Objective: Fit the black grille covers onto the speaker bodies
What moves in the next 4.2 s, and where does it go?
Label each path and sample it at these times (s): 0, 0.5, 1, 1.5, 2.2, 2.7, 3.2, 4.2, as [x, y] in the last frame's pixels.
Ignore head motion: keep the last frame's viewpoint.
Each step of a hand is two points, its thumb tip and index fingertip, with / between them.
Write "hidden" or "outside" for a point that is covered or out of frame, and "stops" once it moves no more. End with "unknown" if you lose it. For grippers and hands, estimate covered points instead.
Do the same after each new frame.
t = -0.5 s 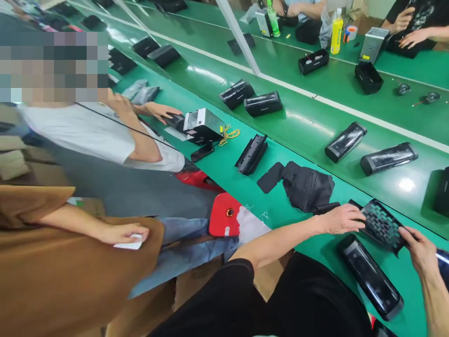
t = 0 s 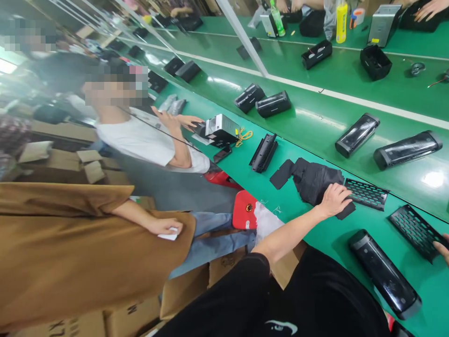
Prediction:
black perforated grille cover: [417, 231] [418, 228] [418, 228] [418, 228] [418, 228] [418, 228] [413, 230] [404, 243]
black mesh fabric piece: [345, 210] [345, 206] [350, 215] [352, 218] [382, 238] [422, 228] [419, 228] [411, 244]
left hand: [351, 204]/[350, 199] [346, 202]/[348, 206] [334, 204]/[344, 203] [343, 210]/[342, 209] [387, 224]/[383, 225] [408, 221]/[419, 217] [404, 217]/[407, 205] [392, 216]/[390, 210]
right hand: [436, 241]/[443, 243] [365, 216]/[369, 213] [361, 218]/[361, 222] [375, 221]/[376, 226] [395, 243]/[403, 245] [430, 244]/[430, 249] [433, 235]/[443, 240] [438, 252]/[436, 249]

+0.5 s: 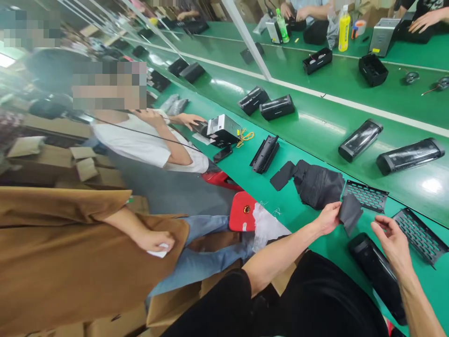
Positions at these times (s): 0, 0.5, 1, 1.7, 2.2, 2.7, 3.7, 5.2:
black perforated grille cover: [421, 235] [421, 235] [421, 235] [421, 235] [421, 235] [419, 239] [411, 253] [412, 259]
black mesh fabric piece: [350, 213] [356, 222] [357, 226] [390, 248] [431, 239] [426, 238] [421, 256] [420, 262]
left hand: [350, 208]/[352, 213] [339, 210]/[348, 210] [347, 217]/[345, 216] [394, 233]/[389, 233] [414, 230]/[425, 226] [409, 225]/[412, 214] [399, 225]/[397, 219] [389, 242]/[394, 222]
right hand: [371, 224]/[374, 220] [367, 226]/[366, 230] [381, 229]/[381, 235] [402, 254]/[411, 256] [438, 255]/[438, 261] [440, 246]/outside [448, 265]/[445, 261] outside

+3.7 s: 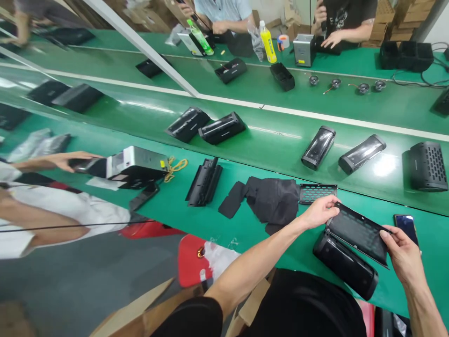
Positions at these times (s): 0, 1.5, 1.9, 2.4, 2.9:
left hand: [341, 212]/[341, 207] [334, 231]/[338, 210] [332, 228]/[338, 210] [335, 226]/[337, 210] [334, 220]/[336, 210]
right hand: [381, 231]/[383, 227] [383, 238]/[386, 236] stops

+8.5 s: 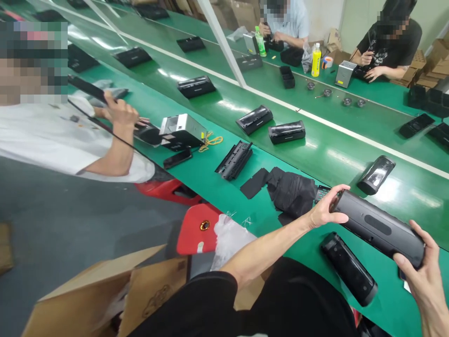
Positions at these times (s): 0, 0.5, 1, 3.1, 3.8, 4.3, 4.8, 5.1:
black speaker body: [377, 227] [369, 230] [368, 230] hidden hidden hidden [391, 191] [391, 191]
black mesh fabric piece: [286, 219] [286, 219] [286, 219] [291, 224] [308, 233] [317, 227] [345, 220] [336, 224]
black mesh fabric piece: hidden hidden hidden [292, 226] [312, 235] [315, 231] [307, 235] [301, 240]
left hand: [348, 221]/[349, 187] [341, 223]/[346, 190] [345, 224]/[346, 194] [290, 221]/[287, 220] [309, 220]/[303, 222] [306, 229]/[302, 227] [301, 234]/[302, 230] [329, 219]/[331, 207]

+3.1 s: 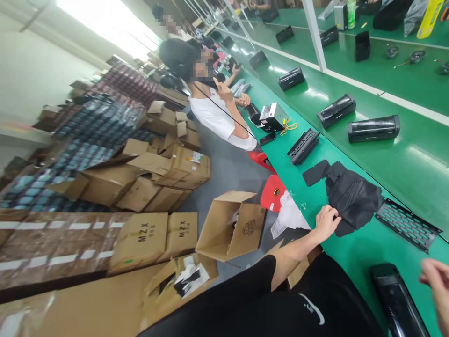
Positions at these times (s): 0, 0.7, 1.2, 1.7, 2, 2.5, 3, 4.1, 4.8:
black perforated grille cover: [408, 225] [408, 225] [408, 225] [408, 225] [408, 225] [408, 225] [416, 216] [441, 288] [448, 293]
black mesh fabric piece: [342, 227] [359, 255] [372, 250] [420, 265] [404, 263] [408, 231] [410, 222] [430, 283] [434, 286]
black mesh fabric piece: [342, 227] [364, 255] [369, 249] [357, 244] [348, 246] stops
left hand: [341, 221]/[339, 219] [365, 239]/[356, 233] [358, 241]/[354, 236] [350, 241]/[353, 237] [393, 250]/[400, 235] [399, 229]/[398, 227] [396, 211]/[399, 203] [404, 245]/[408, 239] [414, 245]/[408, 240]

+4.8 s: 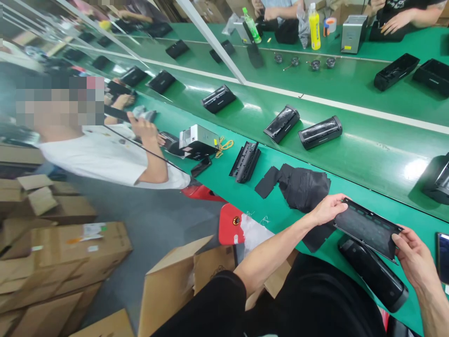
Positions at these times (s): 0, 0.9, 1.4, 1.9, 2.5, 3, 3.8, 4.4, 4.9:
left hand: [352, 207]/[351, 205] [352, 204]/[352, 205] [361, 216]/[359, 208] [363, 214]/[362, 216] [363, 214]/[362, 209] [349, 212]/[347, 209] [356, 211]/[355, 204] [366, 215]/[368, 215] [367, 216]/[368, 215]

